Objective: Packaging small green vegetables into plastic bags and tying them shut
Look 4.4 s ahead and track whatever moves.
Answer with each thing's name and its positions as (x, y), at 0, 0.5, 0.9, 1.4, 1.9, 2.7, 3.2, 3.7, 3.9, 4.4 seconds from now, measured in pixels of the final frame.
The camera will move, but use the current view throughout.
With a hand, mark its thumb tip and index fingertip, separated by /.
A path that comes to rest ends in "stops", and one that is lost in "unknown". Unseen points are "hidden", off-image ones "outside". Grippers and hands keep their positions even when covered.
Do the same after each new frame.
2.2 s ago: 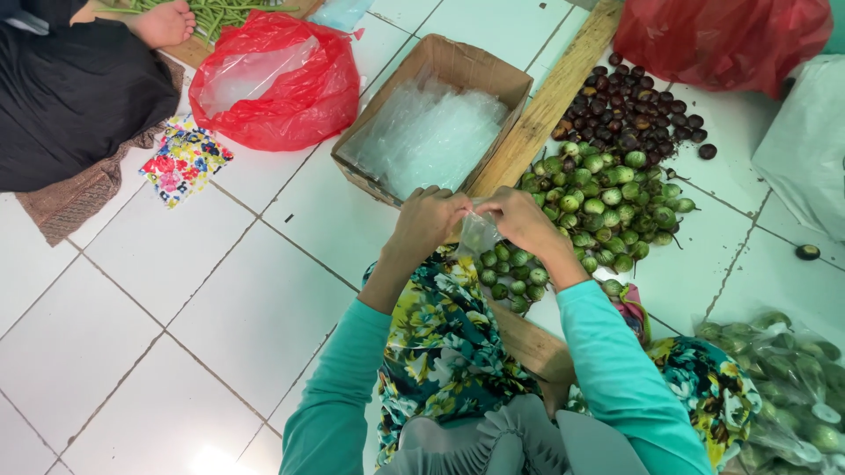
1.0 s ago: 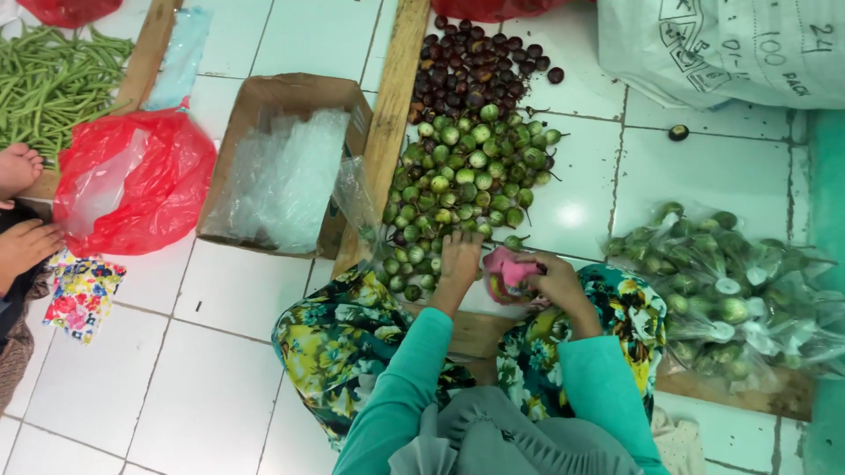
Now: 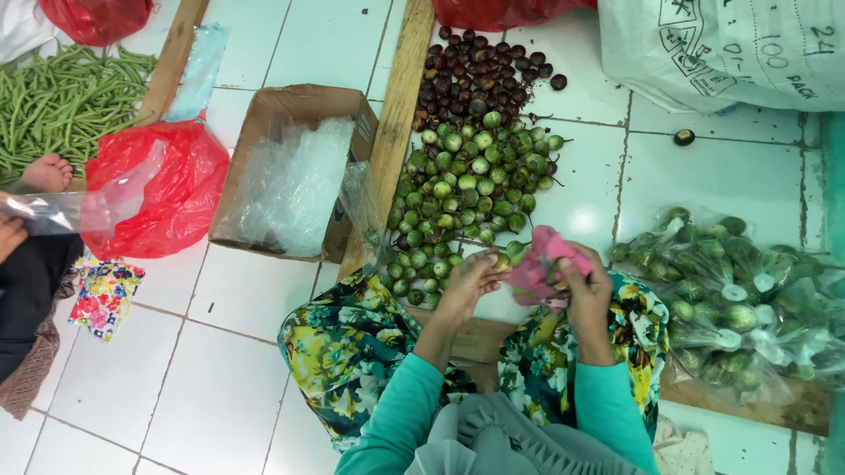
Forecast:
clear plastic bag: (360, 207) (360, 207) (360, 207) (360, 207) (380, 213) (350, 259) (354, 251) (364, 262) (342, 260) (325, 242)
pink patterned cloth: (541, 267) (530, 273) (543, 266) (515, 274) stops
small round green eggplant: (500, 263) (492, 274) (465, 286) (441, 281) (445, 279) (333, 242) (340, 242) (335, 258) (333, 266) (325, 290)
left hand: (497, 256)/(496, 252) (485, 265)/(492, 264) (460, 285)/(462, 276) (439, 274)/(421, 250) (363, 186)/(354, 176) (358, 265)/(353, 265) (349, 258)/(340, 258) (345, 254)/(337, 253) (324, 255)/(317, 257) (353, 302)/(326, 235)
right hand: (559, 260)/(564, 246) (557, 259)/(562, 248) (525, 266)/(535, 245) (445, 270)/(439, 275) (450, 273)/(447, 271) (344, 227)/(341, 229) (346, 234)/(344, 229) (345, 240)/(349, 239) (327, 256)/(351, 255) (278, 261)/(266, 263)

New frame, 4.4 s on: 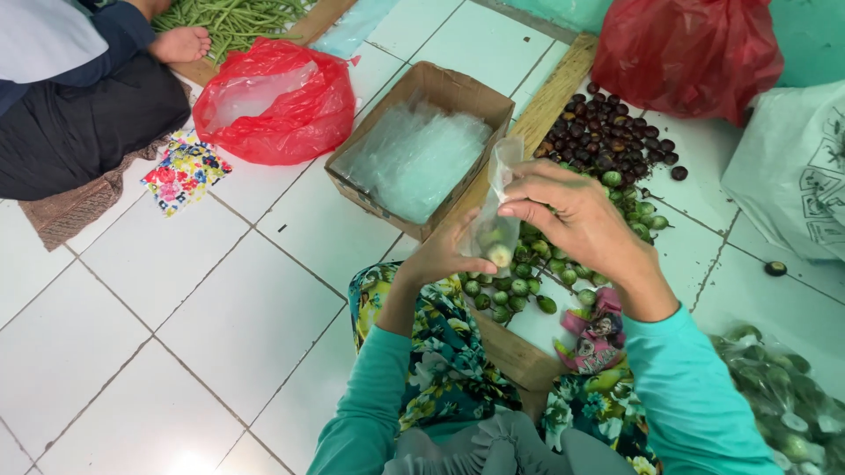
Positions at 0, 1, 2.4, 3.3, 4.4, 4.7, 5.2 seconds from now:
clear plastic bag: (496, 214) (582, 235) (533, 312) (541, 318) (537, 330) (524, 371) (541, 347)
small round green eggplant: (498, 253) (595, 280) (520, 350) (525, 354) (505, 360) hidden hidden
left hand: (503, 276)/(485, 209) (586, 304)/(616, 268) (541, 331)/(557, 332) (550, 329)/(543, 342) (538, 329)/(531, 346) (541, 388)/(529, 379) (543, 344)/(531, 362)
right hand: (509, 209)/(495, 206) (598, 226)/(585, 219) (616, 261)/(638, 213) (568, 294)/(568, 284) (567, 342)/(553, 306) (568, 371)/(561, 376) (616, 357)/(621, 311)

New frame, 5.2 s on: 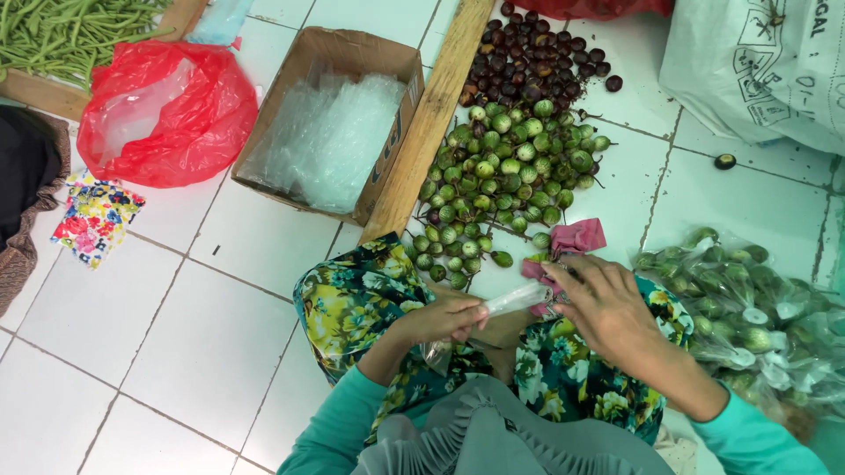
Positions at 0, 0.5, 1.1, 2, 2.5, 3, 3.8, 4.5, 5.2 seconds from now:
clear plastic bag: (488, 311) (506, 358) (496, 349) (482, 300) (486, 304) (482, 307) (508, 300) (713, 290) hidden
left hand: (485, 311)/(479, 331) (495, 361)/(499, 365) (490, 340)/(487, 363) (481, 296)/(483, 290) (494, 307)/(483, 299) (483, 299)/(480, 295) (495, 316)/(509, 294) (688, 284)/(699, 264) (618, 283)/(624, 277)
right hand: (558, 308)/(551, 263) (531, 371)/(532, 379) (517, 355)/(500, 343) (483, 311)/(484, 300) (493, 304)/(493, 302) (486, 308)/(488, 280) (510, 297)/(509, 284) (748, 281)/(737, 275) (671, 277)/(651, 263)

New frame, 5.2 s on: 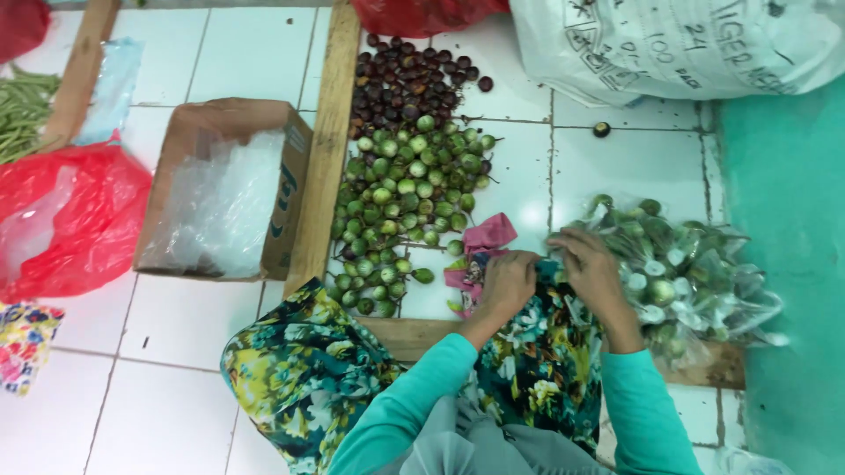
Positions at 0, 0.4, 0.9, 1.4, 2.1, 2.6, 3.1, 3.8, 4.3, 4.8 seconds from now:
pink patterned cloth: (479, 259) (479, 259) (479, 259) (479, 259) (479, 259) (479, 259) (491, 271) (493, 279) (500, 268) (450, 292)
clear plastic bag: hidden hidden hidden hidden (180, 244) (181, 248) (325, 256) (312, 264) stops
small round green eggplant: hidden hidden hidden hidden hidden hidden hidden hidden (364, 174) (433, 273)
left hand: (535, 266)/(540, 259) (476, 325)/(474, 309) (339, 262)/(342, 252) (202, 250)/(187, 236) (202, 244)/(171, 233) (200, 240)/(198, 231) (291, 275)/(279, 267) (359, 176)/(344, 162) (378, 178)/(352, 152) (439, 310)/(421, 244)
right hand: (568, 250)/(547, 242) (475, 298)/(475, 300) (397, 284)/(392, 274) (247, 279)/(242, 264) (272, 294)/(266, 287) (432, 291)/(424, 277) (483, 281)/(475, 263) (517, 249)/(506, 233) (535, 251)/(522, 239) (439, 284)/(444, 269)

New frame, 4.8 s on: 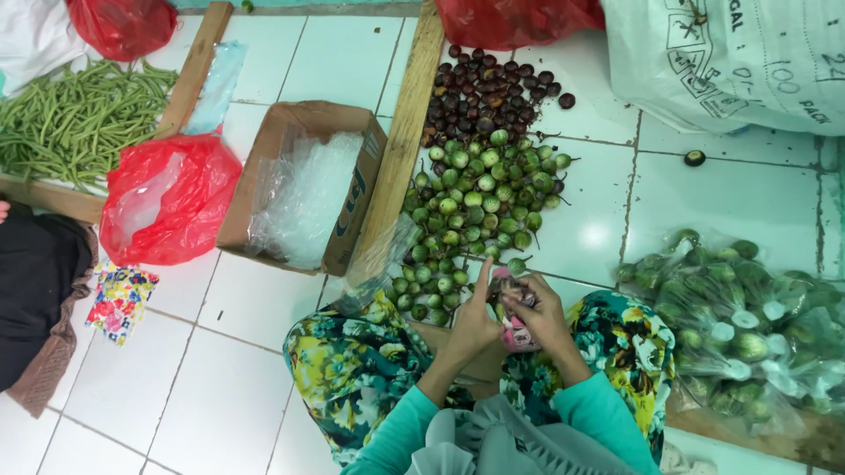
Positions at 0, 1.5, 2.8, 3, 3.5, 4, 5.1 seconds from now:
pink patterned cloth: (512, 310) (510, 332) stops
clear plastic bag: (383, 260) (383, 260) (383, 260) (372, 267) (379, 295) (366, 306) (332, 287)
small round green eggplant: (496, 289) (469, 312) (480, 303) (482, 298) (473, 291) (416, 305) hidden
left hand: (498, 327)/(488, 259) (461, 300)/(467, 301) (426, 231)/(408, 231) (422, 228)/(406, 234) (410, 295)/(407, 276) (396, 310)/(390, 287) (304, 287)/(300, 270)
right hand: (501, 300)/(508, 286) (517, 305)/(516, 297) (489, 312)/(487, 307) (495, 308)/(492, 301) (484, 304)/(475, 301) (429, 314)/(424, 309) (353, 286)/(357, 284)

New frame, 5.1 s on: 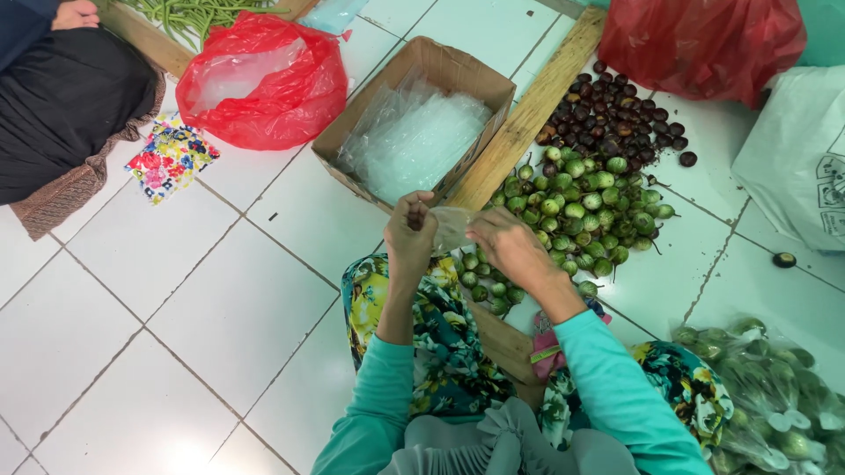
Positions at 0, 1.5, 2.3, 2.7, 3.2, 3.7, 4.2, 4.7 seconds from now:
pink patterned cloth: (561, 336) (647, 321) (622, 312) (618, 320) (595, 329) (549, 351) stops
clear plastic bag: (449, 230) (492, 255) (492, 255) (492, 255) (492, 255) (492, 255) (492, 255) (484, 251)
small round green eggplant: hidden hidden hidden (609, 295) (563, 311) (522, 325) (557, 301) (533, 276)
left hand: (427, 218)/(431, 199) (572, 222)/(580, 211) (616, 305)/(617, 282) (617, 315)/(603, 292) (588, 332)/(585, 298) (527, 342)/(524, 307) (530, 298)/(525, 306) (523, 278)/(507, 288)
right hand: (468, 237)/(473, 237) (683, 336)/(684, 317) (631, 290)/(634, 268) (636, 296)/(627, 289) (587, 297)/(593, 296) (560, 301)/(555, 296) (573, 299)/(570, 304) (524, 267)/(525, 261)

